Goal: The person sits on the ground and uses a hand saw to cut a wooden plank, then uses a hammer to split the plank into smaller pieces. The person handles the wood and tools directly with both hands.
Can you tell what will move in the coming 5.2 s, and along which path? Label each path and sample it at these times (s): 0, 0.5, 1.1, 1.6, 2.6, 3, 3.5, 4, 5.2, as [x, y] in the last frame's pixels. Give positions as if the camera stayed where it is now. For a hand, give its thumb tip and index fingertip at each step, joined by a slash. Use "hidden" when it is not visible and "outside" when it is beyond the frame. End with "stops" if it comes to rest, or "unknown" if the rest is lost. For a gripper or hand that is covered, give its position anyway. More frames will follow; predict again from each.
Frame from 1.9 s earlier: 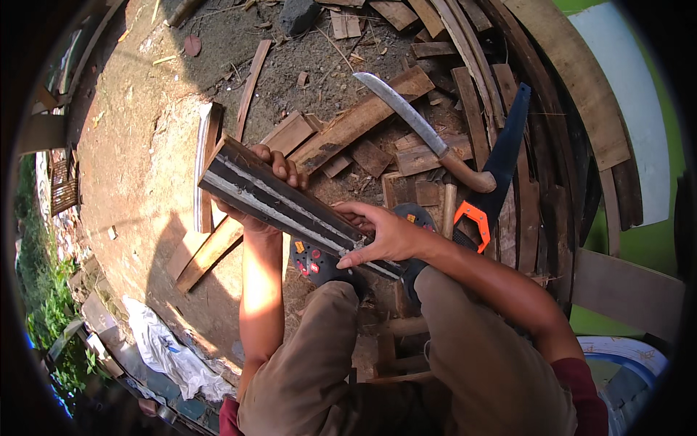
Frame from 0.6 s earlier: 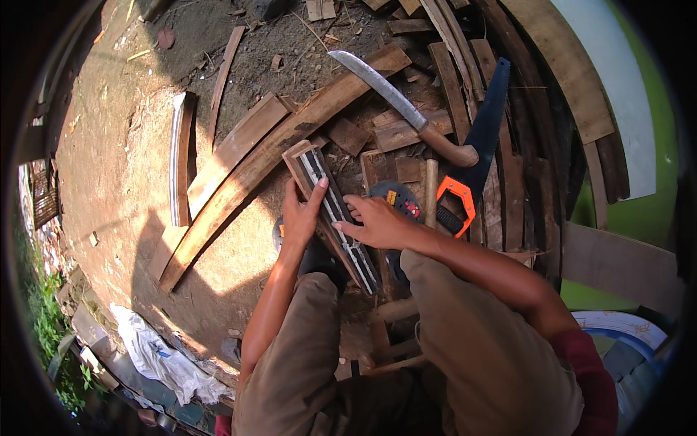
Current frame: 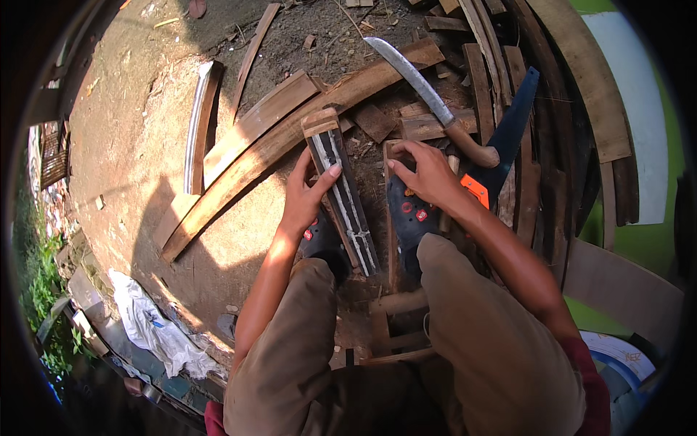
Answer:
short wood block with black and white stripes: [341, 193] [303, 198] [250, 223] [261, 229] [265, 183] stops
short thick brown plank: [392, 216] [392, 216] [392, 216] [392, 216] [392, 216] [392, 216] [392, 196] [392, 196] [288, 206]
left hand: [339, 168]/[328, 146] [262, 191]/[268, 164] [282, 218]/[266, 170] [291, 207]/[267, 174] [278, 238]/[188, 111] [396, 220]/[369, 209] [407, 239]/[374, 233] [409, 227]/[366, 232] [310, 247]/[265, 244]
right hand: [393, 163]/[398, 152] [394, 139]/[398, 136] [394, 150]/[394, 152] [386, 156]/[386, 151] unknown

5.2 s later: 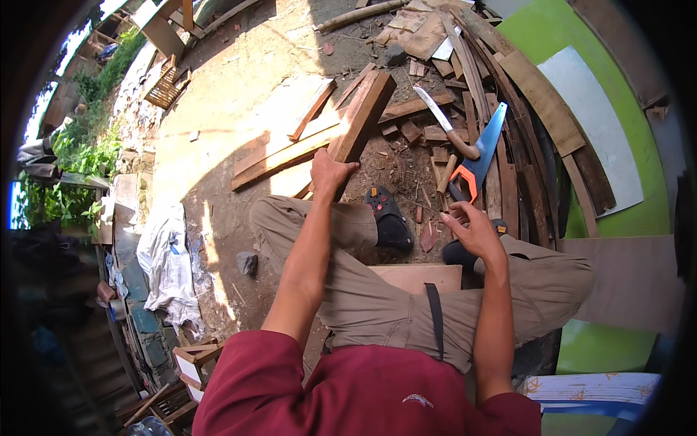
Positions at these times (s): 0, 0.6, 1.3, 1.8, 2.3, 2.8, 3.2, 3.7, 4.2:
short thick brown plank: [357, 129] [327, 154] [322, 184] stops
long wooden beam with attached boards: hidden hidden hidden [473, 270] [463, 269] [475, 277] [497, 280] [527, 275] [582, 221]
left hand: [356, 165]/[331, 159] [316, 190]/[293, 174] [376, 134]/[376, 124] [537, 173]/[538, 164] [492, 200]/[486, 192] [488, 208]/[480, 197] [489, 205]/[482, 194] [488, 206]/[481, 196] [464, 125]/[464, 133]
right hand: [444, 218]/[453, 210] [423, 205]/[434, 201] [483, 202]/[481, 210] [499, 257]/[503, 259] [451, 281]/[473, 269] [464, 286]/[485, 269] [485, 287]/[503, 268] [522, 285]/[535, 264] [592, 230]/[593, 199]

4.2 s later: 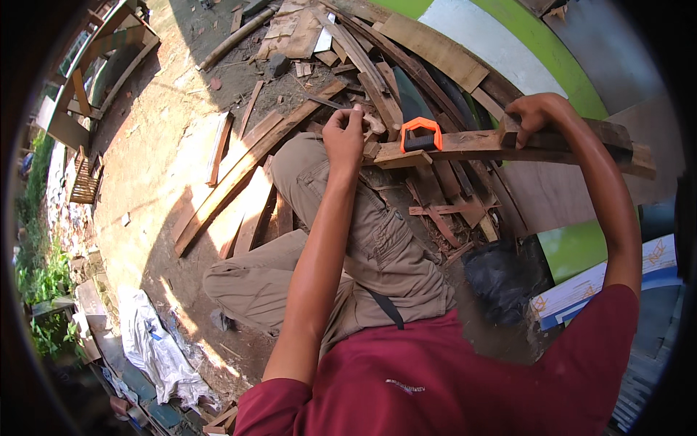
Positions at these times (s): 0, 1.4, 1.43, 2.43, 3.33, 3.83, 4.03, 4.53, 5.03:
long wooden beam with attached boards: [510, 145] [496, 69] [495, 69] [265, 40] [218, 137] [214, 176] [210, 173] [182, 158] [186, 190]
left hand: [358, 107]/[362, 114] [437, 132]/[426, 92] [436, 132]/[425, 92] [308, 86]/[295, 76] [212, 163]/[227, 136] [204, 196]/[204, 165] [198, 188]/[199, 160] [172, 155]/[187, 140] [198, 171]/[213, 164]
right hand: [524, 149]/[515, 120] [438, 94]/[440, 75] [437, 94]/[439, 74] [412, 59]/[413, 62] [386, 131]/[389, 130] [395, 147]/[399, 145] [393, 148]/[398, 149] [396, 149]/[401, 151] [390, 148]/[397, 151]

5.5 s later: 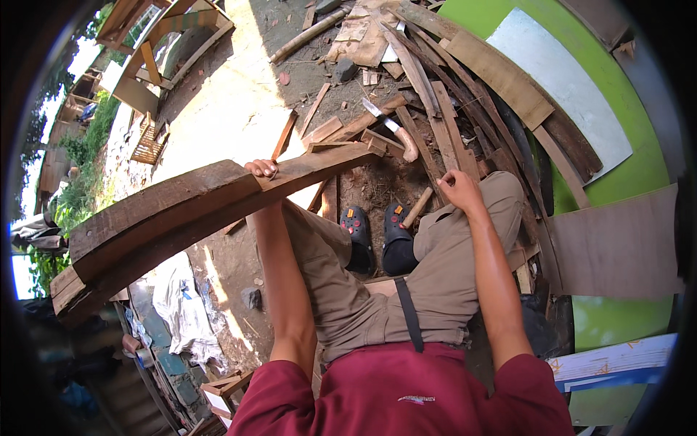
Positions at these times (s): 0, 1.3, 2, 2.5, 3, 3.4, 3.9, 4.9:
long wooden beam with attached boards: [234, 196] [194, 207] [195, 200] [192, 205] [186, 239] [174, 247] [195, 146] [186, 185]
claw hammer with wooden handle: [419, 206] [419, 206] [419, 206] [423, 202] [429, 201] [408, 205] [315, 175] [379, 205]
thin brown wooden slat: [420, 150] [415, 159] [449, 109] [389, 150] stops
left hand: [245, 183]/[258, 175] [185, 198]/[207, 192] [174, 195]/[201, 187] [181, 192]/[202, 190] [190, 222]/[197, 217] [178, 221]/[192, 213] [189, 156]/[199, 145] [199, 195]/[192, 184]
right hand: [440, 181]/[447, 183] [430, 200]/[434, 196] [465, 154]/[481, 143] [412, 203]/[426, 202] [417, 209]/[428, 209] [421, 194]/[423, 196] [333, 185]/[337, 187] [383, 204]/[386, 205]

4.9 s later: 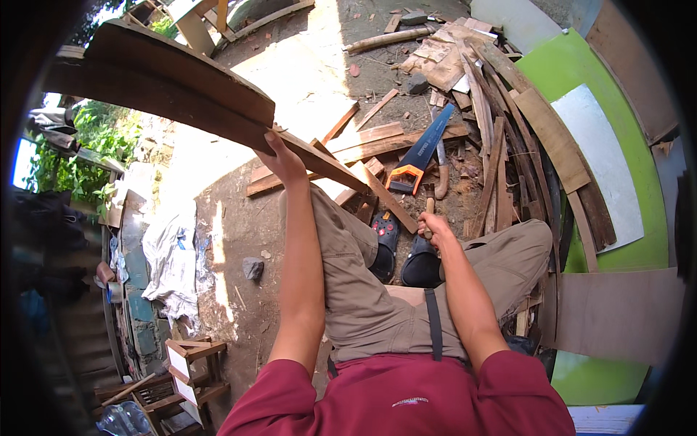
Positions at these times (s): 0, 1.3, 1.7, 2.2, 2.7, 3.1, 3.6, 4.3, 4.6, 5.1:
long wooden beam with attached boards: [251, 122] [207, 121] [206, 118] [196, 139] [190, 142] [189, 148] [229, 110] [265, 79] [341, 72] [293, 92]
claw hammer with wooden handle: [429, 213] [387, 190] [336, 170] [332, 165] [325, 155] [351, 177] [406, 158] [469, 152] [444, 149] [406, 183]
left hand: [267, 136]/[252, 126] [166, 128]/[181, 109] [162, 124]/[182, 108] [152, 151]/[166, 128] [145, 166]/[161, 131] [146, 155]/[159, 127] [164, 119]/[186, 80] [160, 39]/outside [274, 49]/[320, 26] [225, 55]/[262, 26]
right hand: [418, 216]/[420, 218] [385, 204]/[392, 208] [341, 180]/[346, 182] [340, 175]/[349, 178] [331, 170]/[347, 178] [354, 189]/[353, 179] [401, 178]/[408, 188] [448, 160]/[437, 174] [430, 162]/[424, 174] [406, 195]/[411, 200]

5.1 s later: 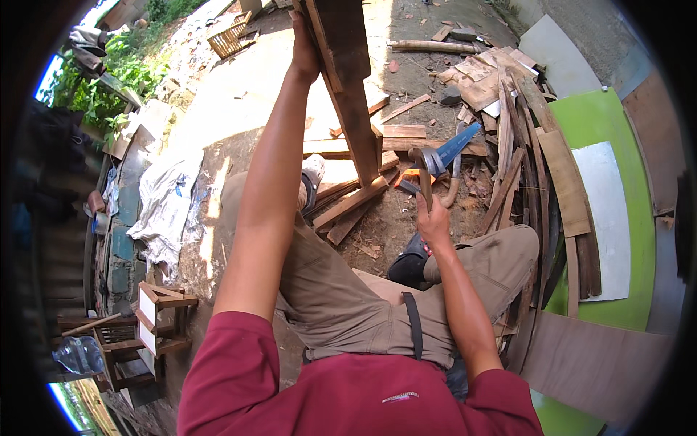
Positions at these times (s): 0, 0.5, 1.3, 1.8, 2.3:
claw hammer with wooden handle: [426, 180] [417, 175] [390, 139] [459, 137] [424, 156]
left hand: [291, 11]/outside [305, 8]/[349, 2] [292, 10]/[339, 4] [293, 9]/[335, 3] [300, 6]/[342, 2]
right hand: [419, 193]/[422, 201] [408, 191]/[414, 198] [389, 158]/[408, 161] [448, 144]/[453, 163] [418, 164]/[433, 175]

